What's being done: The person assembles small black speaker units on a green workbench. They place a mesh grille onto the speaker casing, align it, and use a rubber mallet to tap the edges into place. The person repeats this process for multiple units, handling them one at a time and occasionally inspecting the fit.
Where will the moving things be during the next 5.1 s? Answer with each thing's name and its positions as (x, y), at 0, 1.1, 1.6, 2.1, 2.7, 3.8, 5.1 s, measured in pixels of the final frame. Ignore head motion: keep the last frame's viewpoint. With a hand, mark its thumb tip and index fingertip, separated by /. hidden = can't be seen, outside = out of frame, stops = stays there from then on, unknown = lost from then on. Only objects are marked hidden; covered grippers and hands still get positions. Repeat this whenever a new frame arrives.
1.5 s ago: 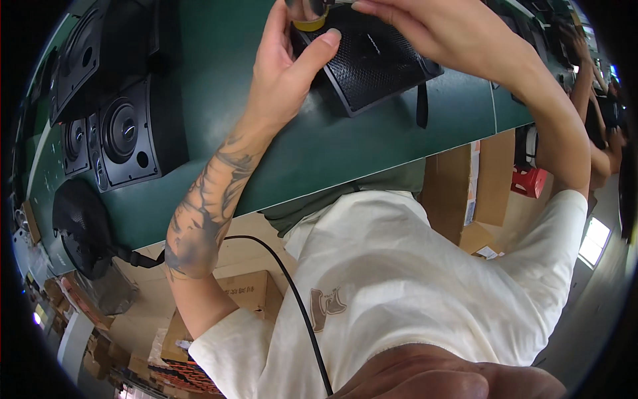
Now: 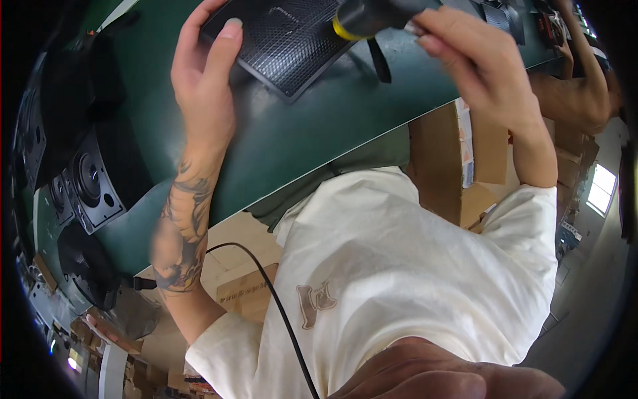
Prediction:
black speaker with mesh grille: (284, 35) (299, 29) (294, 30) (263, 4) outside hidden hidden
yellow-tipped rubber mallet: (384, 14) hidden outside (432, 34) (436, 42) stops
left hand: (228, 28)/outside (192, 24)/outside (209, 26)/outside (259, 25)/outside unknown
right hand: (429, 43)/(412, 17) outside outside (423, 48)/(427, 29) (420, 72)/(422, 62) (430, 82)/(435, 66) (452, 9)/outside

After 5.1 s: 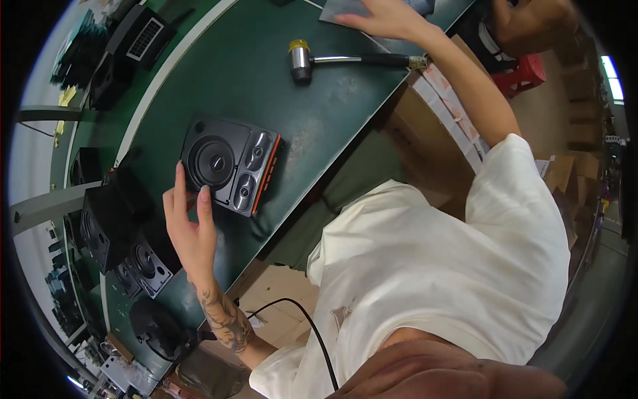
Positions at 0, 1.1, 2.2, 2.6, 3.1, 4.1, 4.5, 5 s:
black speaker with orange trim: (229, 167) (222, 176) (220, 176) (217, 177) (213, 176) (221, 183) (227, 154) (202, 142)
metal mesh grille: (346, 12) (193, 143) (233, 149) (231, 148) (230, 147) (240, 165) (234, 132) (221, 154)
left hand: (202, 189)/(179, 163) (160, 164)/(172, 153) (204, 163)/(217, 186) (170, 154)/(207, 188) (173, 149)/(209, 188) (185, 146)/(214, 179) (196, 151)/(186, 139) (244, 164)/(165, 144)
right hand: (343, 21)/outside (236, 157)/(169, 103) (260, 140)/(213, 153) (260, 139)/(214, 152) (261, 142)/(217, 151) (258, 191)/(209, 164) (271, 139)/(257, 89) (249, 127)/(194, 126)

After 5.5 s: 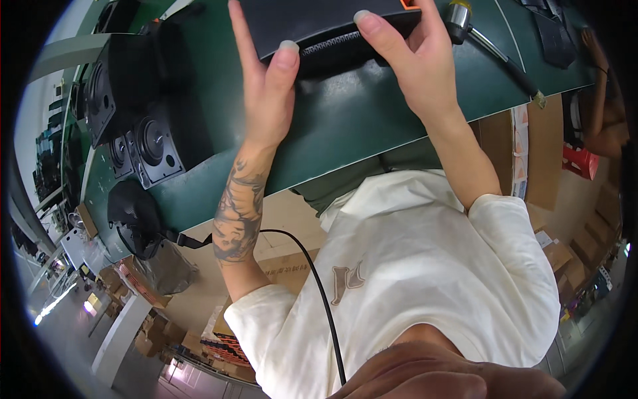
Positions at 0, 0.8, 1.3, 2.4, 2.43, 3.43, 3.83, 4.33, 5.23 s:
yellow-tipped rubber mallet: (483, 42) (483, 42) (483, 42) (483, 42) (483, 42) (307, 3) outside (231, 38) (287, 8)
black speaker with orange trim: (329, 30) (337, 43) (339, 48) (330, 59) (330, 58) (337, 60) (340, 57) (330, 61) (342, 56)
metal mesh grille: (331, 50) (335, 60) (335, 63) (312, 61) (312, 60) (327, 61) (331, 60) (324, 65) (335, 58)
left hand: (278, 44)/(226, 10) (280, 70)/(238, 7) (292, 69)/(254, 3) (253, 26)/(271, 16) (254, 26)/(272, 17) (284, 35)/(281, 18) (290, 32)/(286, 19) (292, 35)/(273, 15) (298, 33)/(273, 9)
right hand: (360, 18)/outside (364, 42)/outside (364, 44)/outside (342, 4)/outside (346, 6)/outside outside outside outside outside

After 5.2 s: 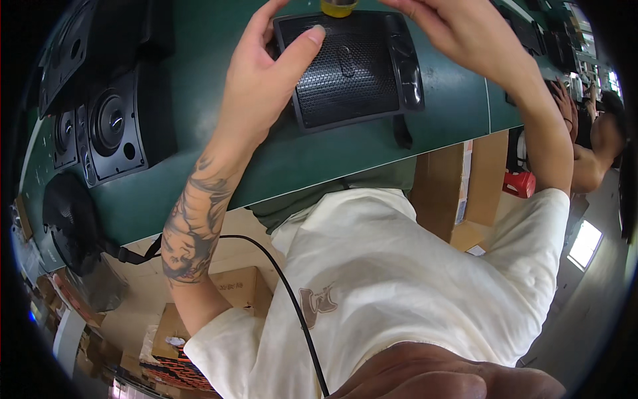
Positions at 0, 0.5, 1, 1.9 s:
yellow-tipped rubber mallet: (340, 5) (328, 12) (365, 21) (365, 87)
black speaker with orange trim: (349, 70) (351, 67) (355, 68) (305, 87)
metal mesh grille: (341, 70) (343, 68) (347, 68) (301, 62)
left hand: (318, 34)/(290, 2) (345, 63)/(280, 3) (349, 77)/(293, 7) (299, 30)/outside
right hand: outside (396, 9)/outside (428, 26)/(425, 4) (395, 106)/(382, 71)

